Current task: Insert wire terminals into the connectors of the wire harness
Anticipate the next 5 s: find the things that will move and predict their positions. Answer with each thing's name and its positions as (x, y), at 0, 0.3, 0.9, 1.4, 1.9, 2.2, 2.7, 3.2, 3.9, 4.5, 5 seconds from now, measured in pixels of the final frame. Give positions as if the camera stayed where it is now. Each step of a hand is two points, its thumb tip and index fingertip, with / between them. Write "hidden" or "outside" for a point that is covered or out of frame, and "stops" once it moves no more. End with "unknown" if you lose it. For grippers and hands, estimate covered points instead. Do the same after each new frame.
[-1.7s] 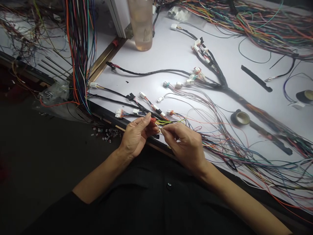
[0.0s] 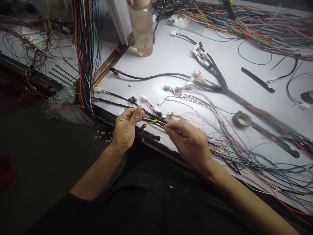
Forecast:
red connector with yellow wires: (143, 114) (141, 114) (146, 118) (147, 112) (149, 116) (148, 112) (148, 114) (144, 116) (147, 118) (153, 123) (152, 121)
red connector with yellow wires: (144, 126) (144, 126) (160, 94) (157, 103) (155, 108) (159, 103) (155, 103) (159, 117) stops
left hand: (141, 108)/(142, 114) (139, 108)/(141, 114) (155, 130)/(152, 113) (154, 116)/(152, 109) (152, 113)/(151, 110) (151, 115)/(151, 106) (148, 111)/(148, 110) (142, 113)/(142, 113) (145, 116)/(145, 115) (153, 121)/(151, 119) (153, 120)/(151, 117)
right hand: (168, 129)/(165, 130) (169, 125)/(165, 121) (160, 102)/(163, 110) (156, 109)/(159, 115) (160, 122)/(163, 120) (160, 121)/(163, 130) (165, 120)/(164, 121) (155, 138)/(154, 134) (158, 134)/(158, 135) (160, 130)/(159, 131) (170, 120)/(166, 122)

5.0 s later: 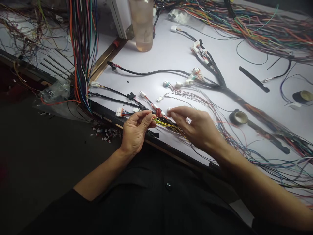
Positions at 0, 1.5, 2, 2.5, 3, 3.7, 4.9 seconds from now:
red connector with yellow wires: (151, 117) (142, 111) (144, 114) (149, 115) (150, 118) (153, 121) (147, 113)
red connector with yellow wires: (158, 113) (158, 113) (158, 113) (158, 113) (158, 113) (158, 113) (151, 104)
left hand: (153, 115)/(150, 112) (140, 109)/(139, 108) (145, 113)/(142, 112) (148, 114)/(147, 112) (149, 116)/(149, 114) (153, 119)/(152, 117) (148, 110)/(147, 106)
right hand: (170, 116)/(166, 118) (165, 132)/(169, 134) (163, 130)/(164, 132) (159, 123)/(159, 126) (162, 125)/(160, 125) (164, 128)/(162, 127) (155, 119)/(158, 123)

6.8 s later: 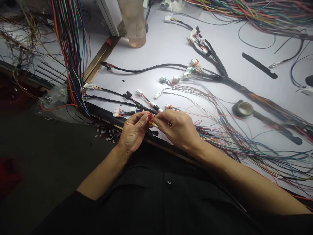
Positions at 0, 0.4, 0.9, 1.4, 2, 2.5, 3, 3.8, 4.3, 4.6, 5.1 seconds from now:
red connector with yellow wires: (149, 119) (148, 120) (143, 118) (141, 121) (144, 120) (144, 118) (144, 120) (147, 125) (145, 127) (142, 128) (145, 128)
red connector with yellow wires: (151, 117) (148, 117) (143, 115) (140, 119) (144, 114) (144, 115) (144, 118) (146, 122) (142, 121) (144, 121) (148, 122)
left hand: (150, 117)/(148, 114) (149, 116)/(146, 113) (143, 115)/(140, 109) (141, 120)/(140, 116) (146, 118)/(144, 115) (146, 118)/(144, 114) (145, 120)/(144, 116) (148, 130)/(150, 122) (143, 123)/(145, 118) (143, 121)/(144, 121) (147, 121)/(146, 122)
right hand: (155, 119)/(155, 123) (155, 122)/(155, 125) (187, 119)/(182, 120) (173, 134)/(173, 135) (186, 129)/(189, 137) (198, 124)/(194, 125) (202, 122)/(200, 131) (203, 115)/(202, 113) (166, 126)/(165, 129) (164, 123)/(163, 128) (161, 124)/(160, 127)

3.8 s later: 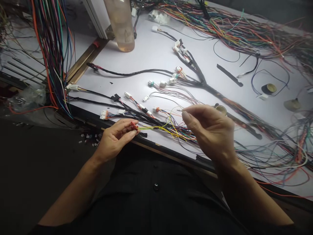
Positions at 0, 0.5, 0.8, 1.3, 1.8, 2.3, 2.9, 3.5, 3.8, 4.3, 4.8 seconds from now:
red connector with yellow wires: (135, 127) (133, 130) (130, 130) (133, 130) (133, 131) (131, 128) (133, 132) (134, 132) (136, 134) (137, 135) (139, 136)
left hand: (136, 132)/(139, 124) (131, 125)/(133, 121) (131, 123)/(132, 123) (135, 124)/(134, 124) (134, 123)/(134, 117) (134, 130)/(130, 124) (136, 137)/(131, 128) (138, 137)/(133, 129) (140, 139)/(135, 132) (141, 140)/(136, 134) (142, 140)/(139, 135)
right hand: (184, 116)/(184, 114) (153, 127)/(152, 131) (151, 125)/(151, 129) (149, 125)/(148, 129) (148, 127)/(147, 128) (149, 126)/(150, 131) (148, 128)/(149, 134) (148, 129)/(150, 135) (145, 132)/(146, 137) (147, 134)/(147, 137) (147, 134)/(146, 134)

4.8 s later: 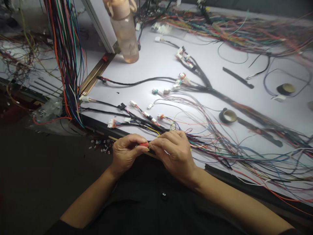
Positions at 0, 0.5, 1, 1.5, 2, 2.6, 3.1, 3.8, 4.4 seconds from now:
red connector with yellow wires: (144, 145) (138, 136) (139, 115) (143, 109) (141, 94) (142, 114) (185, 98) (185, 83) (169, 90)
red connector with yellow wires: hidden (145, 121) (146, 109) (147, 105) (147, 89) (148, 110) (199, 94) (202, 75) (174, 88)
loose wire harness with white and orange connector: (160, 116) (160, 116) (160, 116) (160, 116) (160, 116) (160, 116) (160, 116) (161, 96) (163, 99)
left hand: (147, 149)/(144, 143) (146, 148)/(140, 122) (145, 121)/(147, 115) (153, 111)/(159, 108) (155, 96)/(153, 99) (155, 116)/(154, 114) (174, 118)/(176, 118) (177, 96)/(178, 101) (174, 99)/(178, 100)
right hand: (152, 143)/(151, 143) (152, 129)/(152, 132) (150, 121)/(152, 130) (149, 116)/(154, 128) (171, 111)/(163, 117) (164, 134)/(163, 144) (185, 129)/(179, 139) (195, 113)/(188, 123) (182, 114)/(185, 124)

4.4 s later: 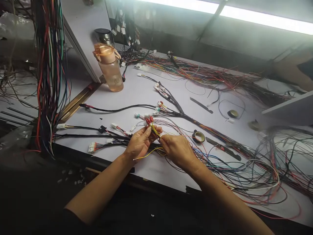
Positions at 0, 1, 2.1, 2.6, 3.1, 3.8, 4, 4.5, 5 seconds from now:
red connector with yellow wires: (148, 121) (152, 123) (149, 130) (151, 129) (181, 130) (120, 181) stops
red connector with yellow wires: (151, 119) (159, 118) (160, 119) (162, 120) (190, 120) (123, 180) hidden hidden hidden
loose wire harness with white and orange connector: (146, 125) (148, 124) (147, 128) (148, 128) (147, 122) (153, 121) stops
left hand: (153, 127)/(157, 128) (162, 125)/(163, 127) (162, 128)/(163, 126) (161, 127)/(164, 126) (158, 121)/(158, 128) (159, 123)/(160, 131) stops
right hand: (162, 139)/(165, 148) (164, 137)/(164, 132) (163, 137)/(162, 141) (165, 136)/(163, 140) (173, 139)/(169, 141) (170, 141)/(164, 135) (174, 115)/(171, 114) (169, 112)/(168, 112) (175, 104)/(175, 108)

